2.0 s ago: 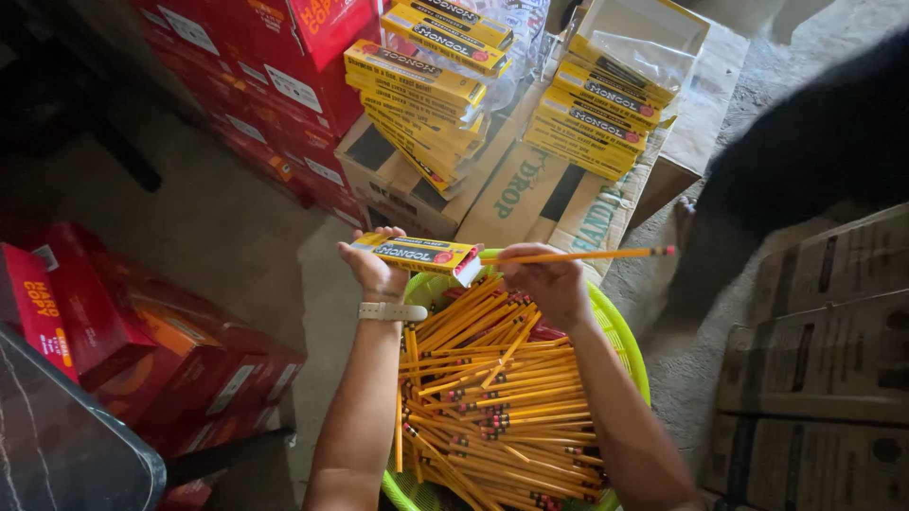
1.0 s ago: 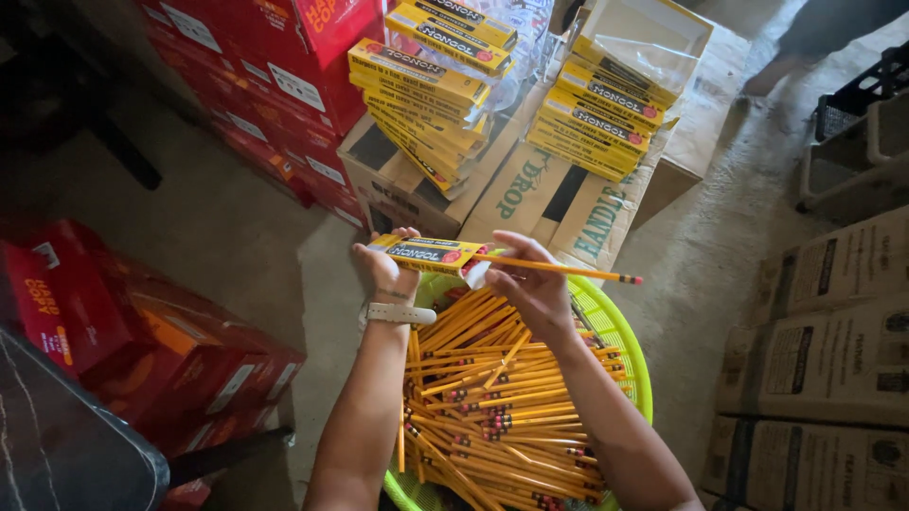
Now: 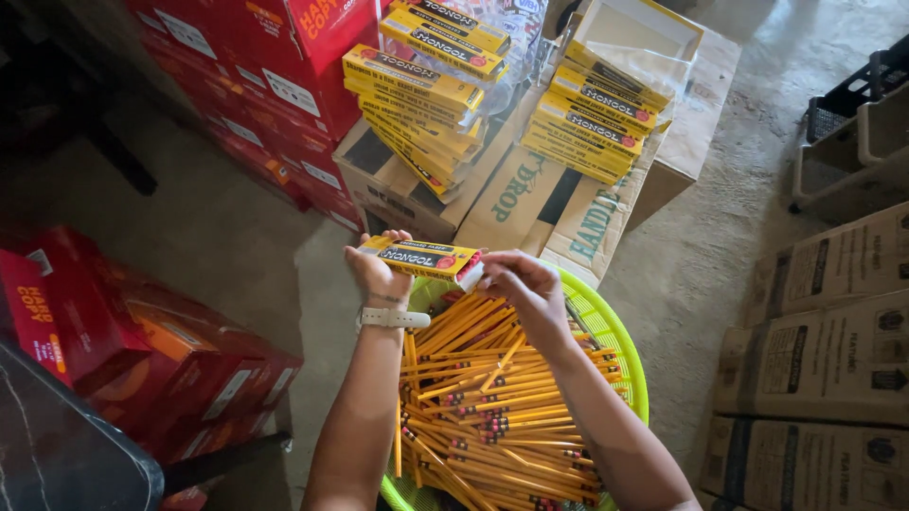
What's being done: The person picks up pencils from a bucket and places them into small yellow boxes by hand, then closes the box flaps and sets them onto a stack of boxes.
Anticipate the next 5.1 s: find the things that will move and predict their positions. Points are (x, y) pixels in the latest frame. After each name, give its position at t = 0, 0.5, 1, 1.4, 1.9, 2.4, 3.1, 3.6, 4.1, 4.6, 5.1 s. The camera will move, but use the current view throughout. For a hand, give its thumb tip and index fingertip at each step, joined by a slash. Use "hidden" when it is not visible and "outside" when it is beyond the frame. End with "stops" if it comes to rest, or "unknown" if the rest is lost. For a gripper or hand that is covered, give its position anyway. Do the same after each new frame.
yellow pencil with red eraser: hidden hidden hidden (481, 328) (543, 269) (496, 258) (524, 267) (525, 268) (522, 271) (499, 273) hidden
left hand: (344, 250)/(371, 239) (339, 251)/(366, 236) (336, 250)/(363, 233) (339, 251)/(364, 235) (334, 252)/(360, 239) (335, 252)/(362, 240) (330, 255)/(355, 241) (330, 255)/(357, 241) (331, 253)/(357, 241) (323, 254)/(353, 240) (333, 251)/(358, 237)
right hand: (498, 269)/(485, 263) (508, 270)/(501, 264) (494, 317)/(506, 317) (503, 325)/(497, 317) (563, 238)/(555, 235) (499, 281)/(491, 278) (549, 268)/(552, 274) (547, 268)/(552, 276) (548, 271)/(554, 279) (527, 267)/(529, 248) (471, 290)/(466, 275)

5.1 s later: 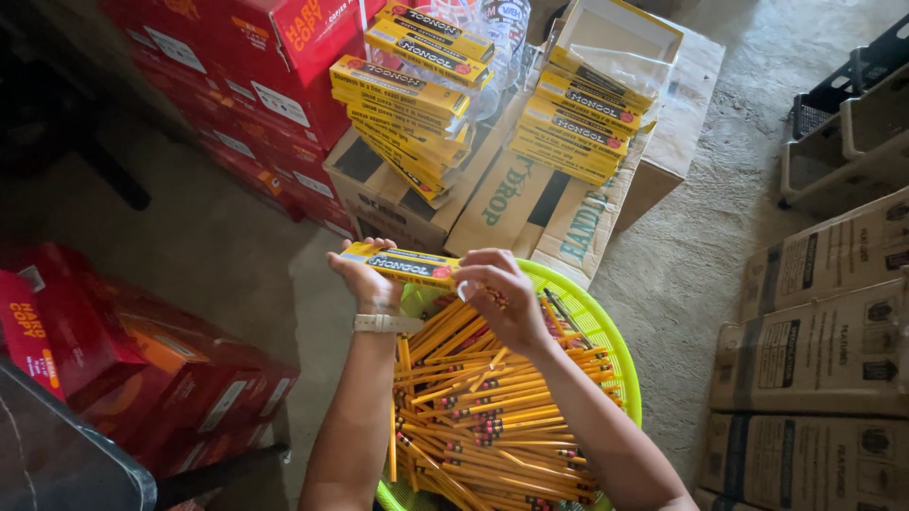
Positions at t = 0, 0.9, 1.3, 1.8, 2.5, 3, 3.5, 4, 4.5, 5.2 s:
yellow Mongol pencil box: (403, 265) (412, 267) (412, 266) (468, 342) (471, 322) (468, 242) (425, 258) stops
left hand: (328, 259)/(353, 244) (337, 253)/(363, 238) (337, 251)/(363, 232) (465, 244)/(497, 258) (484, 256)/(525, 275) (382, 220)/(415, 211) (346, 234)/(354, 221) (351, 237)/(358, 233) stops
right hand: (463, 292)/(458, 277) (473, 290)/(471, 280) (466, 293)/(467, 284) (505, 266)/(500, 264) (528, 265)/(521, 276) (542, 245)/(529, 254) (505, 261)/(492, 266) (510, 257)/(495, 258) (496, 267)/(498, 250) (509, 267)/(506, 253)

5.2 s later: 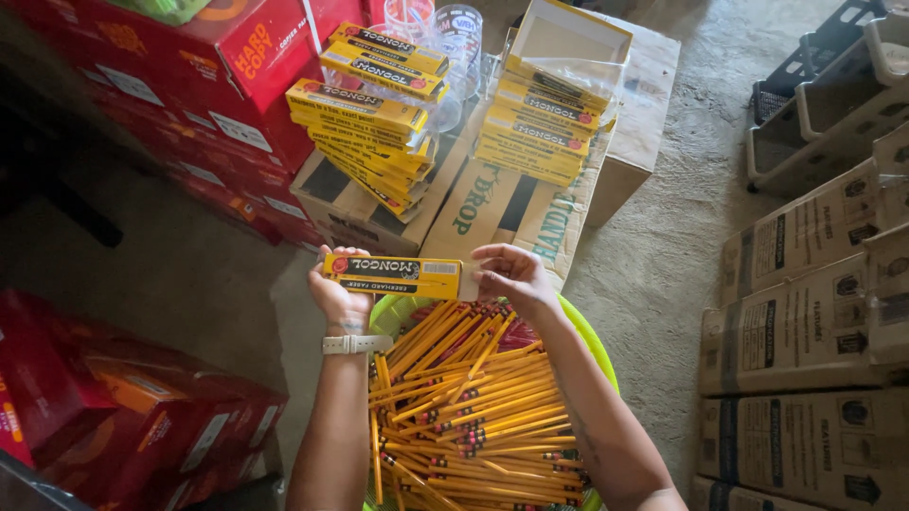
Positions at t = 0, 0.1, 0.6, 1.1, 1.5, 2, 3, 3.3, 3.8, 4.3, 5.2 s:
right hand: (479, 272)/(475, 258) (480, 272)/(478, 255) (479, 269)/(478, 254) (486, 264)/(470, 259) (477, 267)/(473, 263) (475, 267)/(474, 263) (472, 272)/(467, 254) (471, 273)/(468, 253) (475, 272)/(467, 250) (474, 272)/(464, 254) (446, 304)/(447, 268)

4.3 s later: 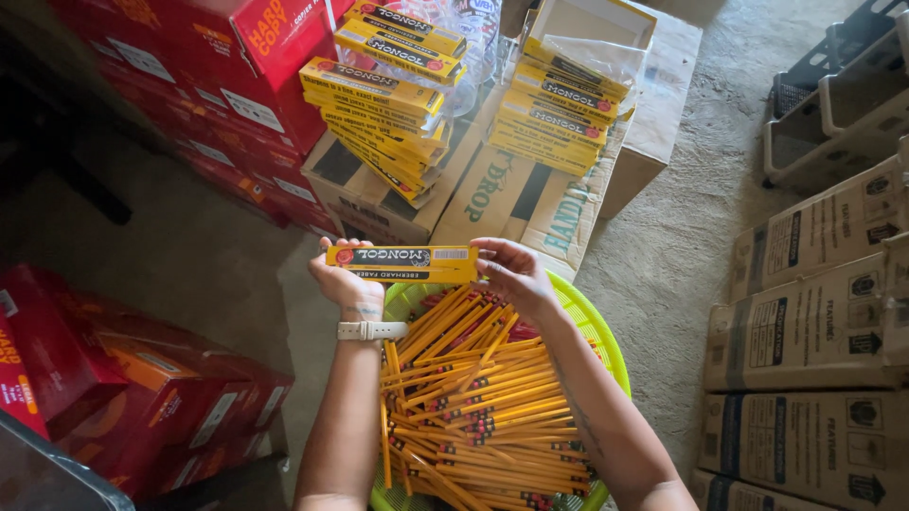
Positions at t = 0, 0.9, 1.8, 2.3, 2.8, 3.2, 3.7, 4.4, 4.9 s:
yellow Mongol pencil box: (401, 263) (406, 266) (483, 297) (481, 353) stops
left hand: (323, 250)/(329, 243) (325, 249)/(333, 238) (399, 283)/(416, 274) (534, 374)/(519, 312) (533, 365)/(531, 311) stops
right hand: (485, 262)/(475, 243) (457, 293)/(458, 257) (554, 317)/(546, 276) (545, 362)/(529, 317) (568, 334)/(553, 323) (562, 334)/(555, 327) (563, 337)/(554, 330) (570, 341)/(557, 332) (569, 343)/(562, 340)

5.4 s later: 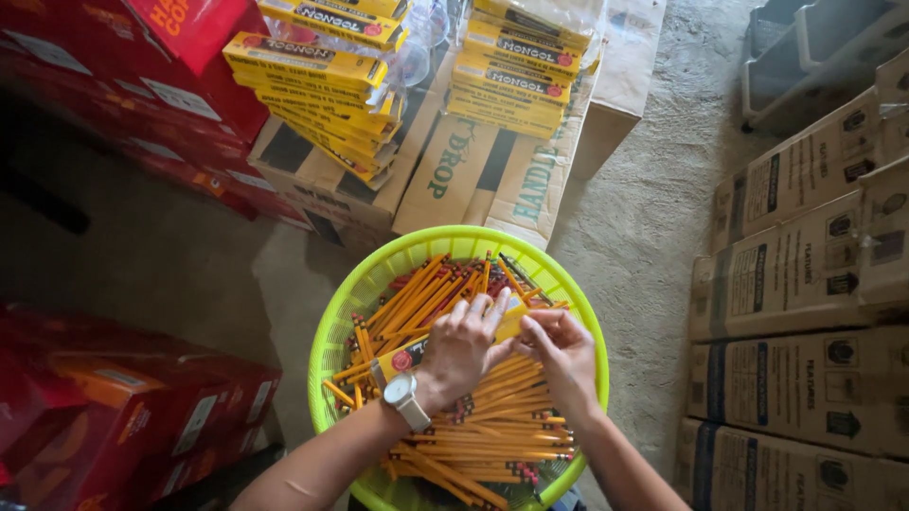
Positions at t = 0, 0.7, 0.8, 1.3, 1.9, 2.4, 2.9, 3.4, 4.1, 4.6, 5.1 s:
yellow Mongol pencil box: (453, 341) (480, 307) (480, 296) (381, 252) (361, 256) (344, 254) (342, 253) (350, 256) (359, 259) stops
yellow pencil with red eraser: (457, 349) (457, 349) (457, 349) (457, 349) (457, 349) (417, 319) (410, 280) (416, 282) (439, 285) (461, 266) (414, 279)
left hand: (514, 347)/(504, 287) (473, 248)/(476, 243) (457, 240)/(457, 239) (349, 205)/(344, 199) (314, 220)/(306, 218) (294, 237)/(310, 227) (282, 236)/(305, 215) (280, 241)/(309, 217) (283, 248)/(316, 228) (288, 250)/(319, 232) (291, 249)/(318, 226)
right hand: (530, 323)/(529, 317) (489, 235)/(483, 237) (483, 231)/(474, 225) (414, 319)/(400, 266) (432, 317)/(424, 296) (432, 324)/(414, 314) (437, 297)/(415, 275) (437, 299)/(417, 281) (430, 289)/(410, 251) (483, 288)/(485, 254) (467, 290)/(451, 283)

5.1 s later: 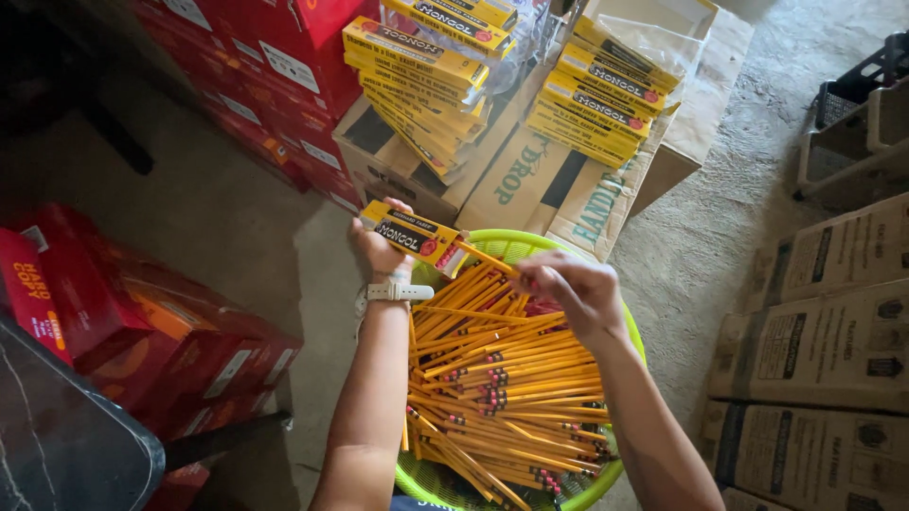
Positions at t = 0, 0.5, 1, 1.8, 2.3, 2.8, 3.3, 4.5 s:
yellow pencil with red eraser: (490, 260) (461, 248) hidden hidden hidden hidden hidden hidden
yellow pencil with red eraser: hidden hidden hidden (487, 304) (433, 255) (453, 217) (519, 257) (536, 268)
left hand: (353, 217)/(384, 201) (358, 214)/(392, 203) (355, 223)/(389, 202) (368, 208)/(396, 201) (372, 200)/(405, 196) (375, 205)/(401, 203) (371, 210)/(394, 210) (367, 206)/(388, 202)
right hand: (540, 279)/(523, 270) (475, 258)/(465, 248) (489, 251)/(491, 249) (531, 297)/(516, 288) (448, 279)/(457, 263) (460, 262)/(477, 254) (545, 249)/(547, 251) (497, 273)/(492, 258)

